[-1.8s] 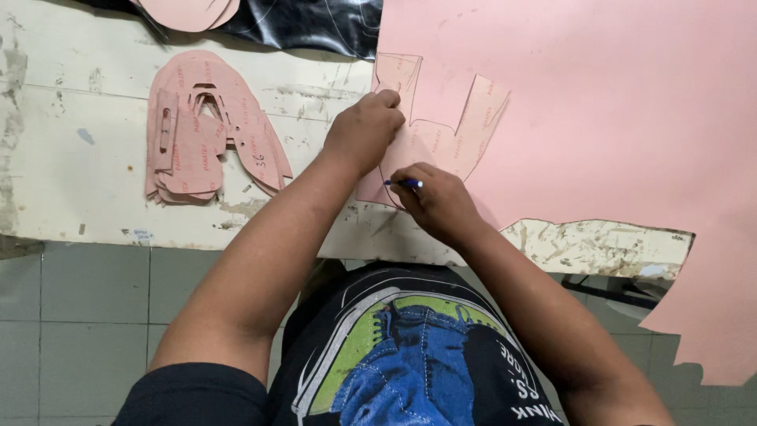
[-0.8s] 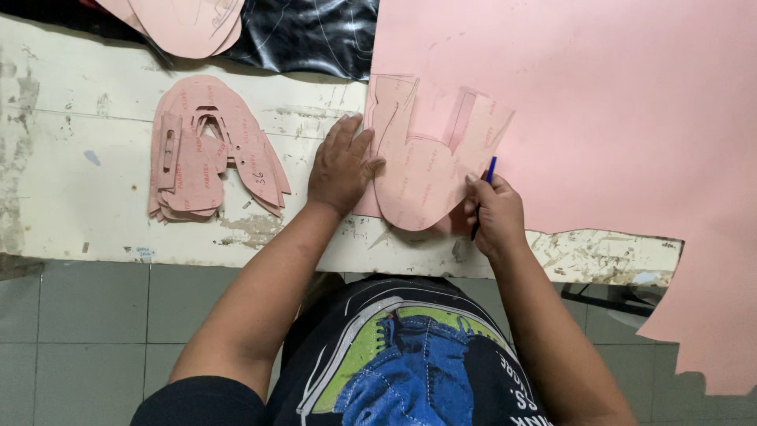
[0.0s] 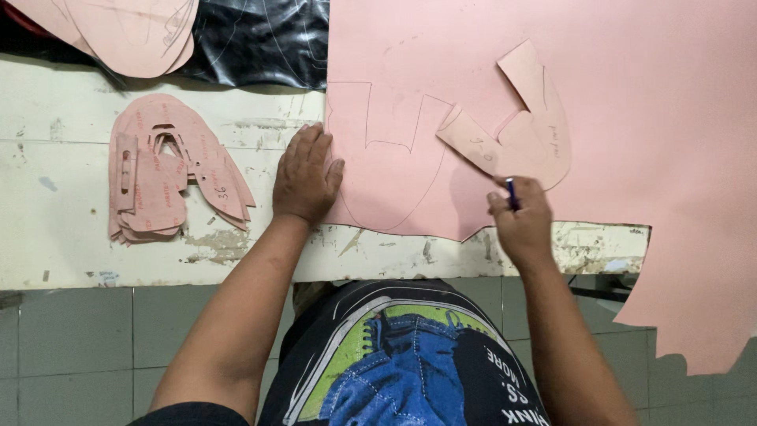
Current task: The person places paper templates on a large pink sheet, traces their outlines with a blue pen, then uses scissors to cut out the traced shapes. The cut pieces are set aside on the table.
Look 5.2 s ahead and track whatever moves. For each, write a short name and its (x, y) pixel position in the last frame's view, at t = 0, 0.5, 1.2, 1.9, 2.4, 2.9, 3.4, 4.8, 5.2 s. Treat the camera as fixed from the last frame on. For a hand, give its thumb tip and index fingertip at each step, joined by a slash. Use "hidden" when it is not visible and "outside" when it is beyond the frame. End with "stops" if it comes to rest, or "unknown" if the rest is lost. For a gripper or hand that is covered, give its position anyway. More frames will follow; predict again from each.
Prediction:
blue pen: (511, 194) (449, 208) (379, 188) (379, 183) (420, 166) (360, 196) (339, 76) (333, 80) (339, 81)
left hand: (340, 159)/(327, 130) (345, 141)/(325, 106) (321, 156)/(287, 112) (314, 161)/(287, 125) (316, 162)/(290, 125) (307, 153)/(292, 123) (297, 143)/(292, 115) stops
right hand: (494, 195)/(496, 184) (438, 194)/(421, 212) (360, 192)/(354, 184) (353, 190)/(353, 185) (394, 173)/(391, 165) (343, 204)/(336, 197) (313, 81)/(311, 72) (304, 84)/(306, 78) (312, 87)/(312, 82)

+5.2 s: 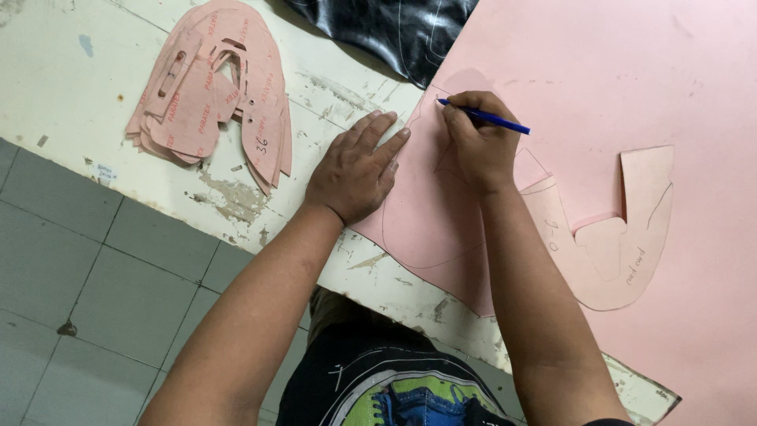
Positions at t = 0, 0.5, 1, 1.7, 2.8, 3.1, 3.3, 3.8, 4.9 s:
blue pen: (484, 116) (488, 113) (488, 114) (494, 109) (675, 312) (685, 324) (685, 315) (686, 301) (689, 347)
U-shaped paper template marked 9-0: (601, 245) (601, 245) (601, 245) (601, 245) (604, 265) (611, 270) (609, 265) (608, 255) outside
U-shaped paper template marked 6-7: hidden hidden hidden hidden outside outside outside outside (622, 309)
U-shaped paper template marked 8: hidden hidden hidden hidden hidden outside outside outside (526, 290)
left hand: (394, 165)/(406, 131) (394, 166)/(405, 131) (394, 165)/(407, 131) (410, 164)/(417, 122) (383, 190)/(387, 159) (350, 102)/(342, 61) outside outside (493, 288)/(485, 288)
right hand: (448, 106)/(452, 101) (453, 103)/(457, 100) (452, 105)/(456, 99) (457, 92)/(461, 86) (611, 316)/(675, 313) (635, 319)/(643, 321) (636, 310)/(643, 318) (636, 298)/(644, 309) (639, 331)/(641, 338)

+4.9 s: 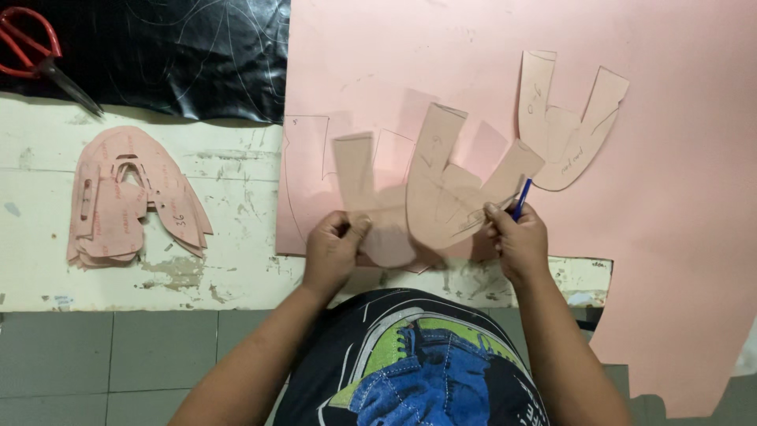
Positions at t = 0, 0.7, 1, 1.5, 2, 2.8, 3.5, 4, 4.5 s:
blue pen: (522, 199) (535, 185) (549, 202) (522, 155) (545, 106) (435, 60) (435, 67) stops
U-shaped paper template marked 6-7: (459, 195) (479, 198) (492, 216) (459, 158) (505, 91) stops
U-shaped paper template marked 8: (384, 213) (334, 176) (362, 210) (354, 201) (311, 179) (375, 90) (373, 84) stops
left hand: (365, 223)/(366, 229) (302, 204)/(285, 193) (327, 230)/(308, 216) (331, 178)/(281, 135) (266, 152)/(222, 113) (309, 111)/(299, 82) (342, 104)/(328, 68) (333, 96)/(324, 64) (331, 97)/(324, 67)
right hand: (488, 206)/(495, 211) (513, 201)/(518, 205) (526, 218)/(534, 218) (493, 165)/(500, 167) (511, 111)/(522, 108) (419, 79)/(427, 86) (416, 86)/(428, 69) (413, 91)/(426, 66) (410, 93)/(429, 67)

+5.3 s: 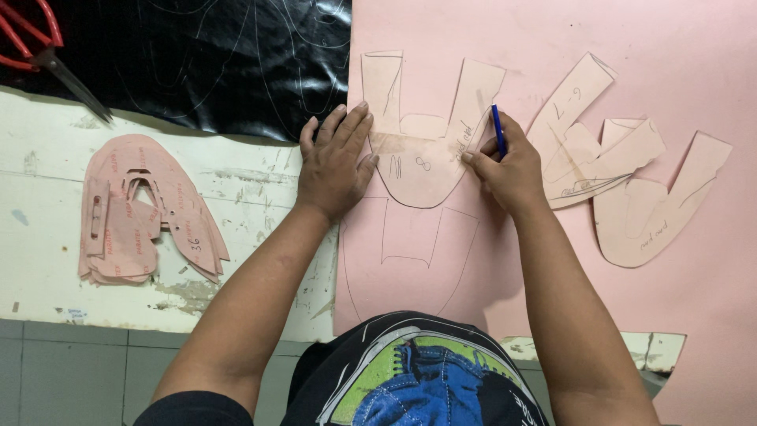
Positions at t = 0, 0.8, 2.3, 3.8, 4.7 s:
blue pen: (499, 131) (496, 126) (621, 301) (593, 201) (570, 298)
U-shaped paper template marked 9-0: (642, 207) (642, 207) (642, 207) (689, 215) (676, 220)
U-shaped paper template marked 6-7: (576, 151) (576, 151) (576, 151) (666, 195) (669, 244)
U-shaped paper template marked 8: (422, 144) (421, 143) (536, 275) (513, 267) (508, 267)
left hand: (375, 158)/(368, 118) (374, 155)/(367, 117) (442, 297)/(443, 278) (450, 338)/(455, 312) (448, 335)/(459, 303)
right hand: (465, 157)/(492, 117) (470, 146)/(489, 110) (585, 313)/(593, 301) (594, 207)/(600, 186) (547, 316)/(559, 280)

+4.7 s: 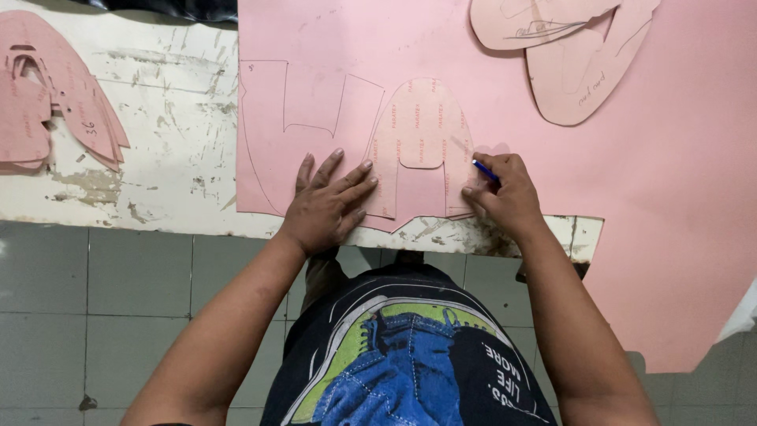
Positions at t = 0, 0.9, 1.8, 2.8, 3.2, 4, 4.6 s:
blue pen: (486, 172) (492, 168) (493, 169) (489, 167) (469, 116) (380, 116) (456, 53)
U-shaped paper template marked 8: (421, 140) (423, 140) (424, 140) (424, 139) (421, 137) (445, 131) (430, 139)
left hand: (364, 213)/(374, 180) (366, 216)/(375, 183) (367, 214)/(371, 178) (383, 186)/(394, 167) (406, 187)/(395, 153) (421, 196)/(422, 164) (436, 191)/(456, 159)
right hand: (465, 193)/(476, 156) (474, 188)/(478, 156) (473, 188)/(478, 156) (473, 188)/(478, 158) (452, 133)/(449, 126) (373, 134)/(387, 138) (439, 59)/(444, 58)

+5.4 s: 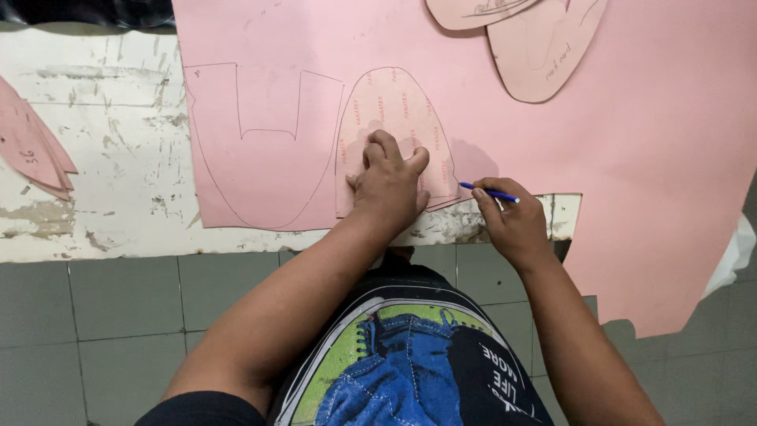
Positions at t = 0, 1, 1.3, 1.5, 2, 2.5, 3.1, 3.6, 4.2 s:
blue pen: (488, 193) (491, 209) (460, 220) (461, 220) (458, 218) (453, 177) (450, 158) (407, 153) (417, 212)
left hand: (425, 195)/(418, 152) (426, 191)/(421, 149) (428, 191)/(423, 148) (429, 191)/(423, 147) (428, 190)/(422, 147) (383, 180)/(389, 144) (368, 171)/(376, 149) (374, 171)/(374, 160) (370, 189)/(366, 172)
right hand: (477, 192)/(479, 186) (477, 208)/(480, 201) (448, 220)/(451, 213) (447, 220)/(450, 213) (444, 216)/(447, 210) (439, 178)/(446, 172) (434, 161)/(440, 154) (394, 155)/(399, 148) (404, 216)/(406, 208)

